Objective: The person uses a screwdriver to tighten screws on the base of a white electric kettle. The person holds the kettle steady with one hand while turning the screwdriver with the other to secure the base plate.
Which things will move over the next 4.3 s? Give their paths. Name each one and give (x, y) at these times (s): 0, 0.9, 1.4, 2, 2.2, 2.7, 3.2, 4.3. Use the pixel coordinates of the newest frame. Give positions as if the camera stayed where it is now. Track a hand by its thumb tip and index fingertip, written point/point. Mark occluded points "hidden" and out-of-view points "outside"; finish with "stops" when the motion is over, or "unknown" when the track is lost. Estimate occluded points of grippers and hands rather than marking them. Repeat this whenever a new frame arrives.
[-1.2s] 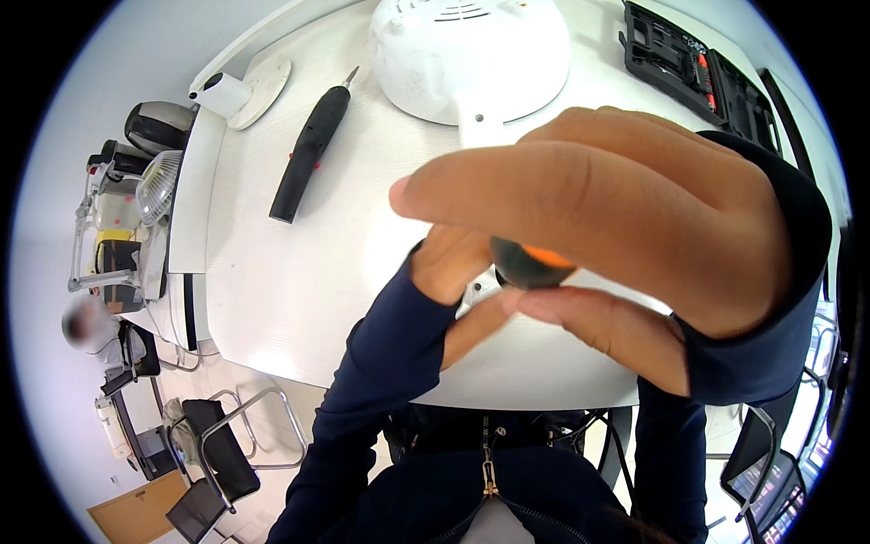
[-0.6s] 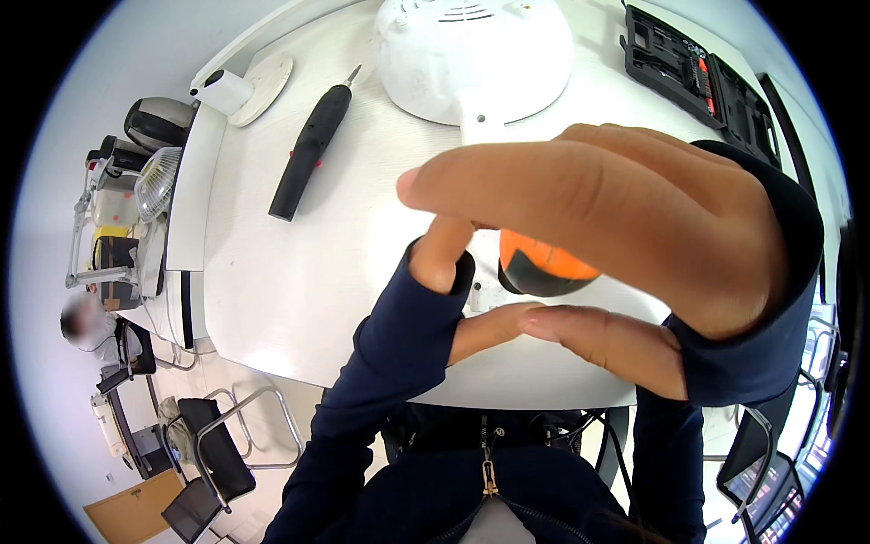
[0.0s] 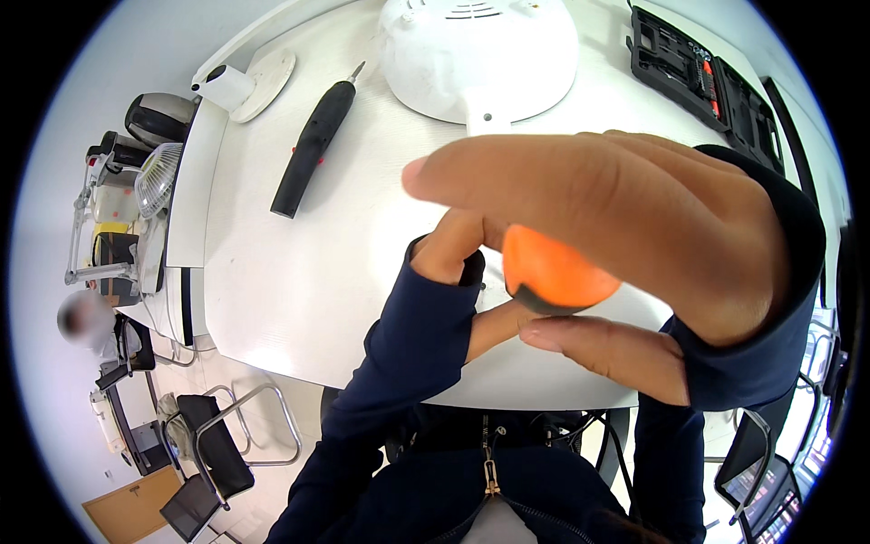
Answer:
orange and black screwdriver: (555, 268) (555, 279) (510, 281) (557, 307) (556, 302) (548, 312) (547, 289) (553, 273)
left hand: (539, 302)/(532, 228) (540, 297)/(530, 232) (521, 307)/(517, 234) (528, 307)/(528, 234) stops
right hand: (553, 303)/(433, 192) (560, 310)/(433, 182) (543, 321)/(408, 198) (560, 315)/(462, 242) (552, 319)/(445, 241) (579, 311)/(472, 241) (548, 324)/(427, 239) (533, 306)/(442, 223)

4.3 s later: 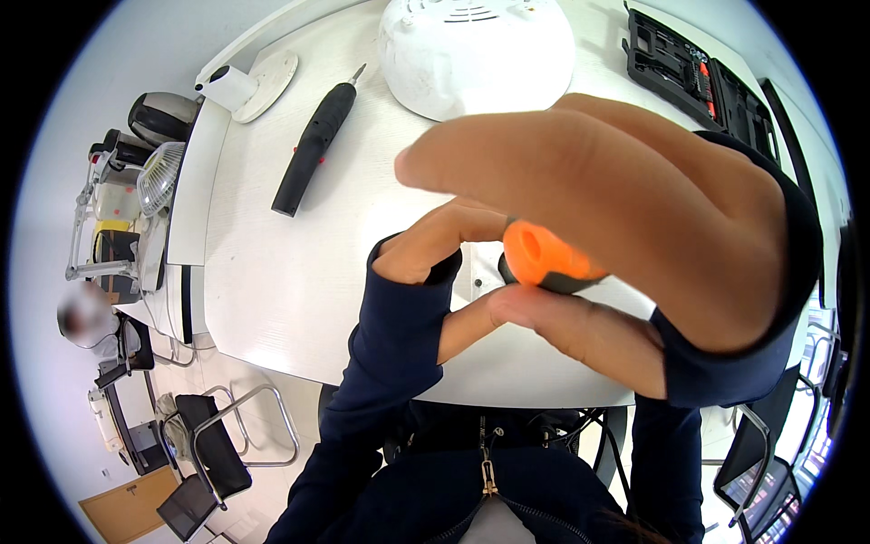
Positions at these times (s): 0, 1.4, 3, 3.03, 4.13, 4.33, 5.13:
left hand: (526, 296)/(515, 230) (528, 302)/(517, 215) (521, 305)/(507, 220) (520, 305)/(506, 221) (528, 316)/(537, 257) (529, 315)/(534, 251) (533, 296)/(530, 217)

